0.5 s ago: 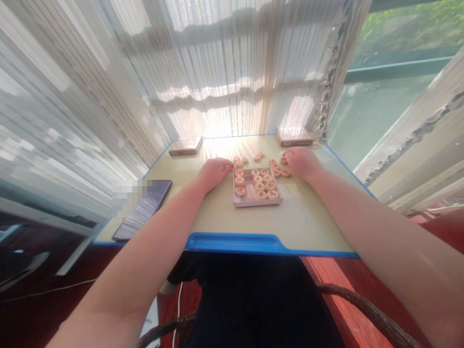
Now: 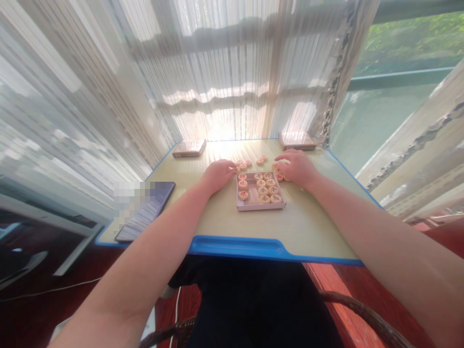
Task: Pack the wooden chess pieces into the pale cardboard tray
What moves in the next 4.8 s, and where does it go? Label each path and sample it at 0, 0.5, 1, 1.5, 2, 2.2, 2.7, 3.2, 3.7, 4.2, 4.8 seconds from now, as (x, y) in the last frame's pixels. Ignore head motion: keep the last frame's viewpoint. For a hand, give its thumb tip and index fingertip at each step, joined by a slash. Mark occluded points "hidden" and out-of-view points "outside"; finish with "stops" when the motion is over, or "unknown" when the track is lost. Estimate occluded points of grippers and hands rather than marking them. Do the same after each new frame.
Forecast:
round wooden chess piece: hidden hidden (282, 171) (288, 155) (279, 152) (257, 175) (244, 191) stops
left hand: (236, 169)/(237, 169) (236, 171)/(238, 171) (233, 170)/(238, 169) (234, 170)/(238, 168) (235, 170)/(238, 168) (235, 169)/(238, 167) (235, 170)/(235, 153) (236, 170)/(234, 152) (236, 170)/(233, 150) (237, 170)/(238, 160) (235, 170)/(237, 163)
right hand: (276, 164)/(274, 162) (279, 167)/(282, 169) (277, 172)/(280, 173) (285, 156)/(285, 152) (277, 156)/(275, 146) (256, 179)/(252, 171) (244, 195)/(242, 190) (243, 194)/(244, 196) (245, 189)/(246, 188) (280, 175)/(278, 173) (285, 178)/(276, 171)

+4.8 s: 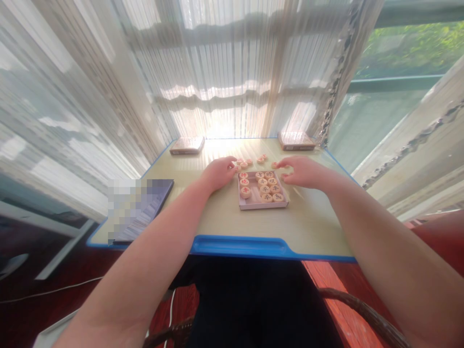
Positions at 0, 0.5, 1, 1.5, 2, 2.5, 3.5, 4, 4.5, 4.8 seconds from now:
round wooden chess piece: (284, 178) (284, 178) (283, 171) (249, 199) stops
right hand: (286, 177)/(276, 170) (288, 178)/(278, 169) (283, 175)/(279, 169) (254, 201)/(252, 202) (253, 201)/(251, 207) (252, 200)/(253, 208) (254, 204)/(248, 210) (251, 193)/(250, 197) (277, 168)/(275, 169) (298, 172)/(295, 169)

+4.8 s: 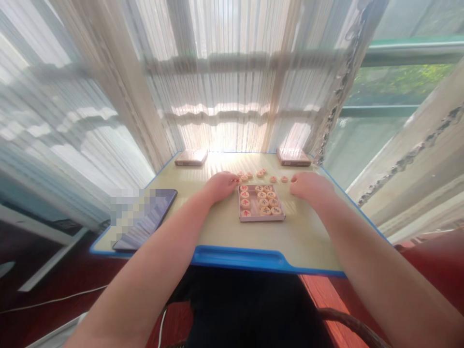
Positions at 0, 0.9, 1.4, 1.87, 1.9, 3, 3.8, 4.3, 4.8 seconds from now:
round wooden chess piece: hidden (290, 185) (285, 186) (287, 186) (287, 186) (270, 181) (245, 210) stops
right hand: (295, 187)/(292, 183) (284, 192)/(288, 192) (287, 193)/(282, 188) (286, 193)/(283, 187) (286, 193)/(284, 188) (270, 184)/(268, 181) (248, 215)/(246, 215) stops

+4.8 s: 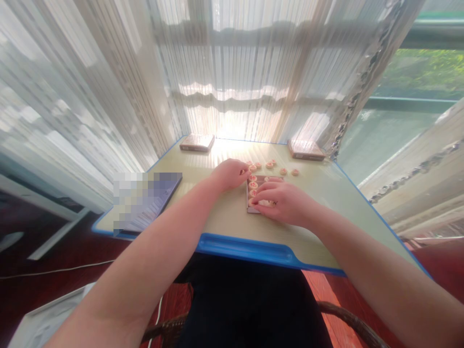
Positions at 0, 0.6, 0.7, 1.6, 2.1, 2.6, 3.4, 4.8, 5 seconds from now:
round wooden chess piece: (283, 171) (283, 171) (284, 171) (286, 172) (285, 166) (263, 186) (261, 190) (261, 187) (260, 185)
right hand: (255, 205)/(252, 207) (259, 199)/(255, 202) (267, 185)/(262, 186) (286, 172)/(286, 172) (285, 168)/(284, 164) (265, 185)/(264, 187) (264, 192)/(263, 195) (267, 184)/(260, 187) (262, 186)/(259, 189)

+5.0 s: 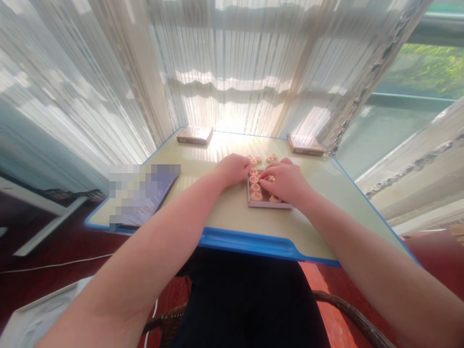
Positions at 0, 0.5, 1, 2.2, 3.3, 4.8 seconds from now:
round wooden chess piece: hidden hidden hidden (293, 166) (283, 156) (260, 172)
left hand: (250, 166)/(245, 175) (250, 166)/(244, 176) (249, 166)/(244, 175) (250, 165)/(243, 175) (248, 157)/(253, 154) (264, 173)/(261, 158)
right hand: (263, 180)/(259, 183) (264, 178)/(259, 177) (264, 179)/(259, 178) (295, 168)/(287, 164) (283, 160)/(287, 148) (288, 167)/(285, 166)

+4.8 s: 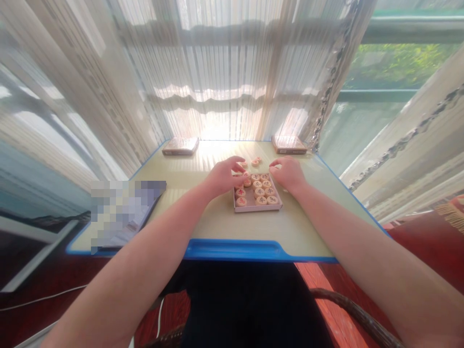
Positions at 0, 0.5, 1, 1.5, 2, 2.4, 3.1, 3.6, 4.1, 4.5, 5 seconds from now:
round wooden chess piece: (255, 163) (255, 163) (255, 163) (255, 163) (255, 163) (255, 163) (255, 163) (274, 163) (254, 172) (249, 186) (249, 190)
left hand: (248, 177)/(245, 163) (247, 180)/(247, 175) (248, 180)/(246, 175) (247, 181)/(248, 179) (248, 181)/(247, 179) (248, 181)/(248, 179) (233, 164)/(232, 168) (231, 166)/(232, 170) (233, 170)/(233, 172) stops
right hand: (272, 168)/(270, 167) (271, 168)/(269, 168) (271, 168)/(268, 168) (271, 167)/(268, 168) (270, 165)/(267, 166) (269, 163)/(268, 165) (264, 160)/(261, 156) (271, 163)/(270, 161) (256, 172)/(255, 170) (248, 192)/(250, 191) (247, 193)/(253, 194)

